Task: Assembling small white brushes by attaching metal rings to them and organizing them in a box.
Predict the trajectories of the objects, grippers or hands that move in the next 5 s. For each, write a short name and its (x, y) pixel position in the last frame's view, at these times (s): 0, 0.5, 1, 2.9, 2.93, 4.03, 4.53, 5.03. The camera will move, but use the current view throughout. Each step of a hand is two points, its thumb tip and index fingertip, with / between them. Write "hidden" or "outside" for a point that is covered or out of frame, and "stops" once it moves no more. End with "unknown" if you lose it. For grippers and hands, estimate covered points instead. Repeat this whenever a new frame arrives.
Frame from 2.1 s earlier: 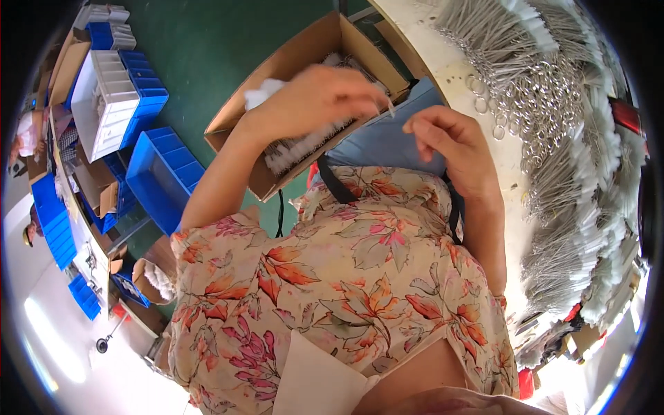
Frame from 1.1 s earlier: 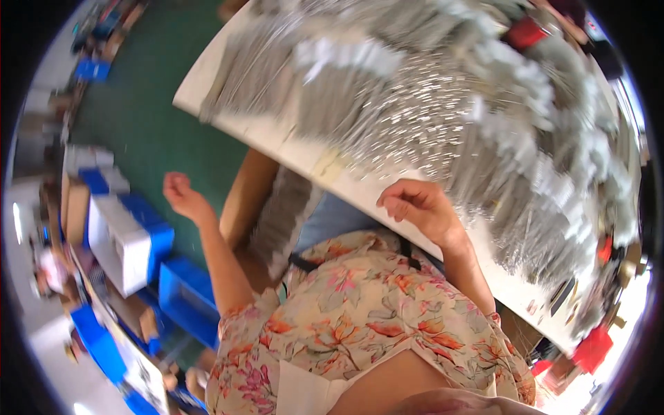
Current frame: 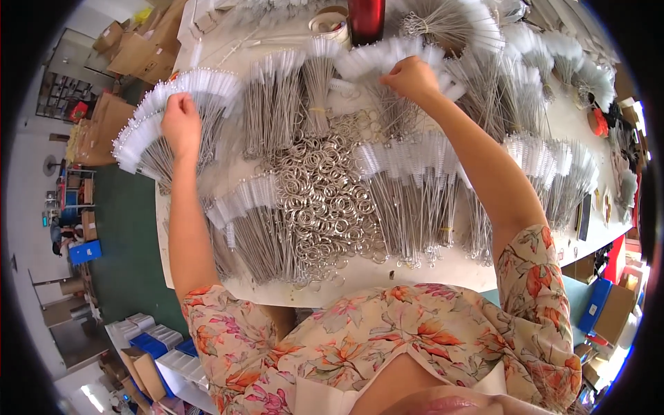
bunch of large white brushes: hidden (520, 47) (491, 70) (527, 73) (496, 101) (388, 294) (461, 286) (422, 295)
few white wire brushes: hidden hidden (234, 108) (310, 150) (322, 145) hidden hidden hidden
left hand: (197, 98)/(196, 98) (262, 108)/(261, 112) (243, 120)/(243, 121) (353, 199)/(358, 178) (377, 198)/(382, 174) (385, 294)/(384, 290) (349, 231)/(349, 229) (344, 249)/(346, 243)
right hand: (390, 78)/(397, 82) (523, 40)/(524, 46) (491, 85)/(501, 85) (513, 94)/(488, 82) (474, 135)/(446, 121) (392, 292)/(391, 294) (397, 265)/(397, 260) (353, 282)/(351, 272)

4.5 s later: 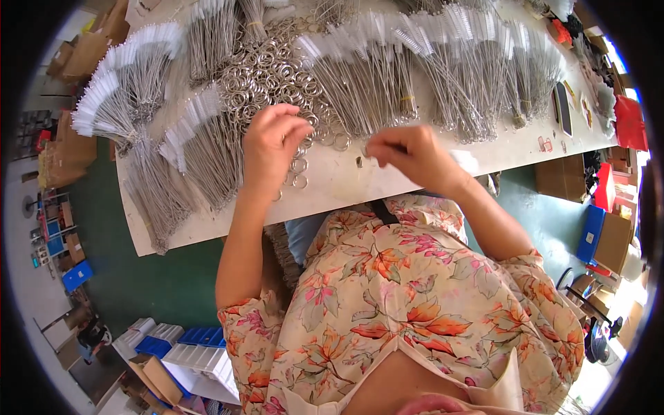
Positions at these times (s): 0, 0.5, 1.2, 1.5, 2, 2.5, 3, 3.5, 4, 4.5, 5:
bunch of large white brushes: (462, 163) (416, 156) (304, 150) (287, 159) (296, 179) (288, 168) (390, 146) (406, 141) (421, 162) (396, 164) (396, 164)
metal ring: hidden (302, 136) (292, 172) (284, 157) (281, 167) (270, 159) (273, 163) (278, 159) (335, 182) (322, 181) (322, 181)
left hand: (308, 131)/(307, 128) (299, 127)/(301, 119) (293, 181)/(275, 151) (285, 167)/(269, 140) (275, 179)/(271, 147) (266, 169)/(266, 139) (271, 173)/(261, 144) (277, 172)/(271, 142) (141, 185)/(137, 186) (147, 191)/(146, 195) (119, 179)/(126, 179)
right hand: (374, 152)/(373, 151) (316, 156)/(313, 149) (313, 150)/(308, 155) (295, 158)/(291, 166) (303, 179)/(304, 179) (288, 177)/(281, 173) (294, 158)/(286, 150) (308, 163)/(291, 155) (363, 183)/(348, 177) (343, 67)/(342, 63) (357, 19)/(352, 19)

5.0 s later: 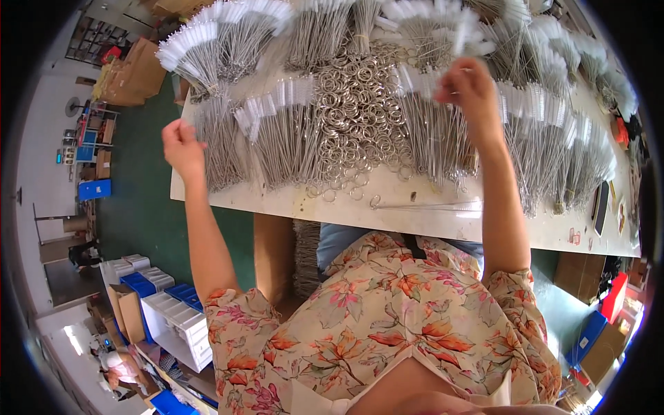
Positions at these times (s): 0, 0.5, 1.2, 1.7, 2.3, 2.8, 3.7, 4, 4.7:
bunch of large white brushes: (436, 206) (436, 206) (436, 206) (436, 206) (436, 206) (439, 204) (444, 201) (469, 200) (459, 200)
bunch of thin white brushes: (458, 50) (507, 111) (603, 138) (622, 120) (459, 184) (448, 209) (511, 246) (485, 213) (469, 216)
few thin white wire brushes: hidden hidden (272, 84) (392, 67) hidden hidden hidden hidden hidden
left hand: (184, 122)/(191, 125) (266, 129)/(265, 130) (269, 110)/(278, 107) (400, 123)/(411, 115) (459, 169)/(457, 153) (458, 231)/(474, 140) (380, 201)/(369, 195) (338, 187)/(334, 181) (368, 185)/(371, 183)
right hand: (453, 69)/(449, 67) (509, 134)/(512, 133) (596, 145)/(598, 149) (613, 123)/(604, 115) (465, 119)/(446, 119) (437, 182)/(438, 190) (470, 230)/(469, 227) (404, 212)/(404, 211) (403, 214)/(401, 210)

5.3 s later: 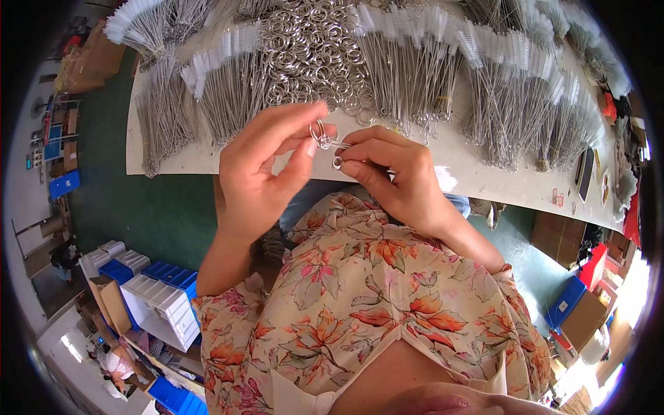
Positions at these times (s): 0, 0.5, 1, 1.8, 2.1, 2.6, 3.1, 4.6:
bunch of large white brushes: (348, 145) (346, 143) (383, 175) (347, 175) (313, 171) (273, 149) (195, 224) (325, 231)
metal ring: (316, 131) (338, 117) (318, 123) (303, 125) (300, 123) (260, 119) (257, 181) hidden
bunch of thin white brushes: (438, 177) (352, 134) (336, 143) (328, 136) (315, 135) hidden hidden hidden
left hand: (311, 142)/(318, 104) (326, 139)/(327, 92) (307, 133)/(323, 89) (287, 114)/(303, 96) (286, 130)/(302, 114) (211, 149)/(236, 127) (243, 197)/(237, 179) (325, 239)/(325, 242)
right hand: (350, 164)/(352, 153) (362, 121)/(339, 124) (351, 148)/(344, 138) (343, 141)/(334, 129) (328, 151)/(319, 138) (283, 159)/(286, 138) (239, 167)/(253, 186) (346, 111)/(347, 110)

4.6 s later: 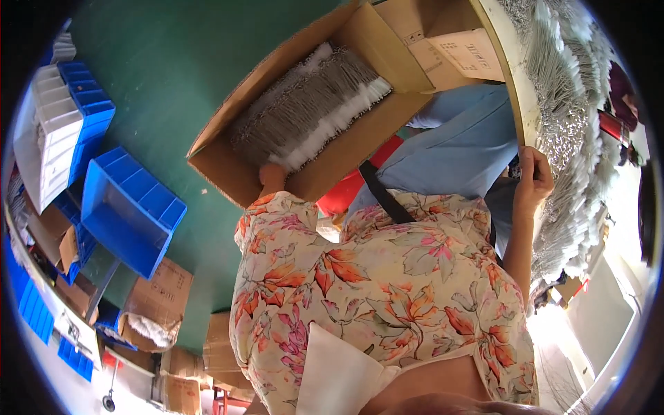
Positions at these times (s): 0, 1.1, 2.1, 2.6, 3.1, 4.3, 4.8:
left hand: (280, 168)/(274, 169) (282, 138)/(280, 142) (326, 98)/(333, 91) (333, 99)/(341, 92) (312, 136)/(318, 116) (250, 179)/(238, 186) (273, 154)/(266, 165)
right hand: (527, 150)/(523, 148) (487, 148)/(492, 153) (484, 181)/(496, 202) (486, 182)/(497, 199) (490, 185)/(501, 201) (500, 185)/(509, 201) (502, 173)/(510, 187)

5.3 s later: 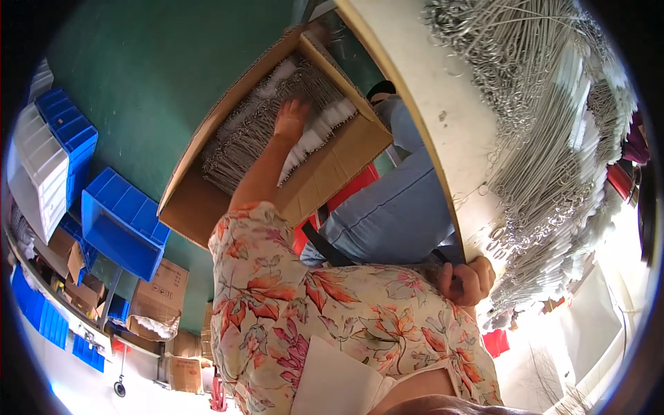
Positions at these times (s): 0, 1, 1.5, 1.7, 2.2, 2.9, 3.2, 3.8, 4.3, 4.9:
large white bottle brush: hidden hidden hidden hidden hidden hidden hidden (580, 171) (615, 235) (578, 225)
left hand: (301, 117)/(307, 106) (299, 142)/(303, 131) (302, 157)/(307, 143) (304, 159)/(298, 151) (308, 138)/(301, 142) unknown
right hand: (449, 261)/(456, 270) (448, 259)/(456, 272) (450, 257)/(458, 270) (450, 259)/(457, 270) (451, 256)/(458, 267) (492, 296)/(491, 286) (552, 271)/(551, 265) (578, 179)/(575, 179) (594, 251)/(595, 244) (572, 230)/(568, 228)

